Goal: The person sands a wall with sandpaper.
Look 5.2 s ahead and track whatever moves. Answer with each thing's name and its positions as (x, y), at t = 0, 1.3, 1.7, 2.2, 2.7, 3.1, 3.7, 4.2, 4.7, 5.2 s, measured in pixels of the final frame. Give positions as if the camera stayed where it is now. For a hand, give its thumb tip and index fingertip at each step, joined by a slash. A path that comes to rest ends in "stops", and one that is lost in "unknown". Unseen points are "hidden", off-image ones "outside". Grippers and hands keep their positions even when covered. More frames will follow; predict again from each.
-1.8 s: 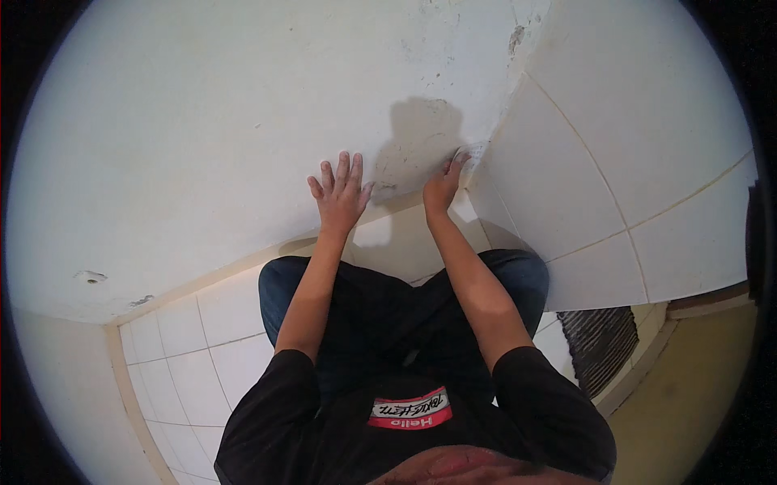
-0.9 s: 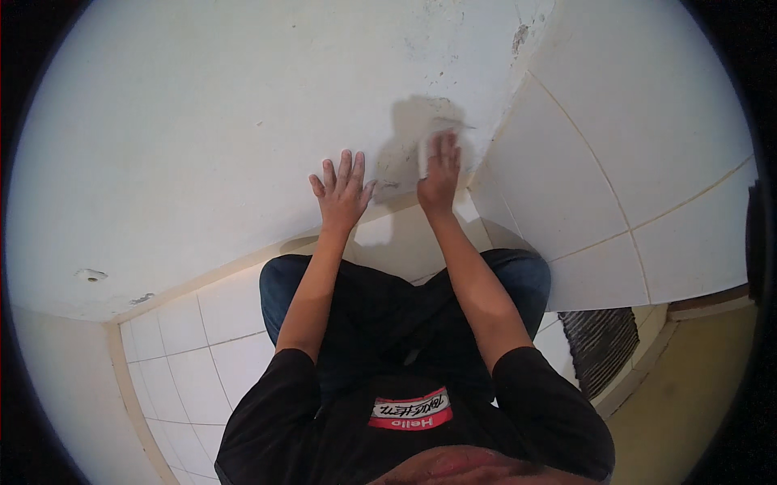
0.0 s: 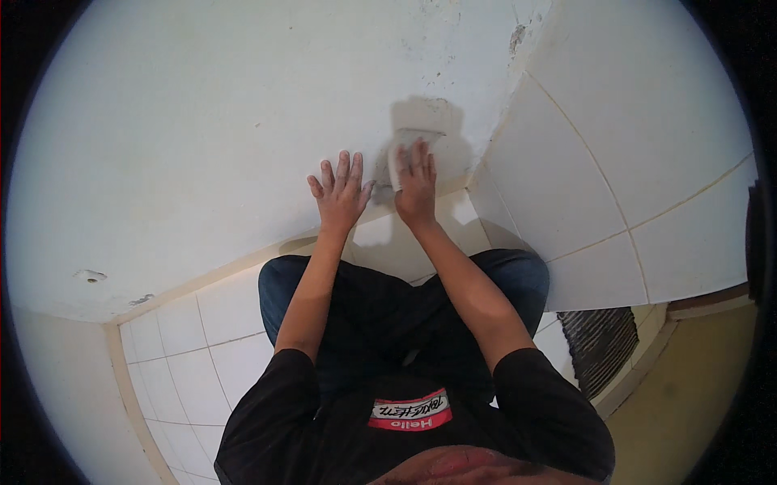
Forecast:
sheet of sandpaper: (415, 150) (445, 149) (386, 166) (425, 147) (464, 156) (430, 150) (412, 156) (457, 147) (377, 166) (409, 154)
right hand: (405, 180)/(400, 145) (427, 175)/(442, 142) (387, 190)/(373, 164) (412, 175)/(413, 141) (437, 175)/(461, 155) (420, 176)/(434, 141) (408, 182)/(396, 151) (441, 171)/(462, 141) (389, 190)/(376, 159) (412, 179)/(401, 146)

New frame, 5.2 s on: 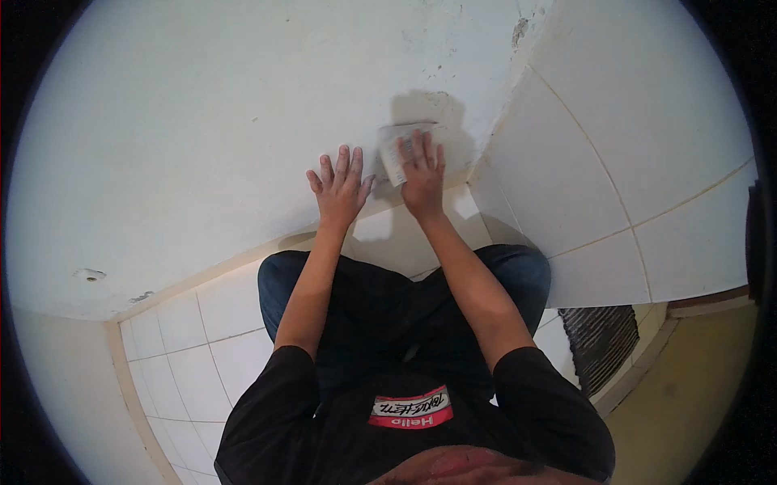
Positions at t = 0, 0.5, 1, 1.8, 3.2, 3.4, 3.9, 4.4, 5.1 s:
sheet of sandpaper: (408, 148) (464, 152) (467, 152) (462, 163) (455, 167) (442, 162) (437, 161) (433, 176) (443, 171)
right hand: (412, 173)/(400, 140) (439, 168)/(461, 147) (445, 154)/(468, 146) (448, 155)/(467, 151) (448, 156)/(453, 156) (429, 159)/(443, 155) (423, 156)/(440, 152) (444, 161)/(441, 158) (455, 154)/(445, 145)

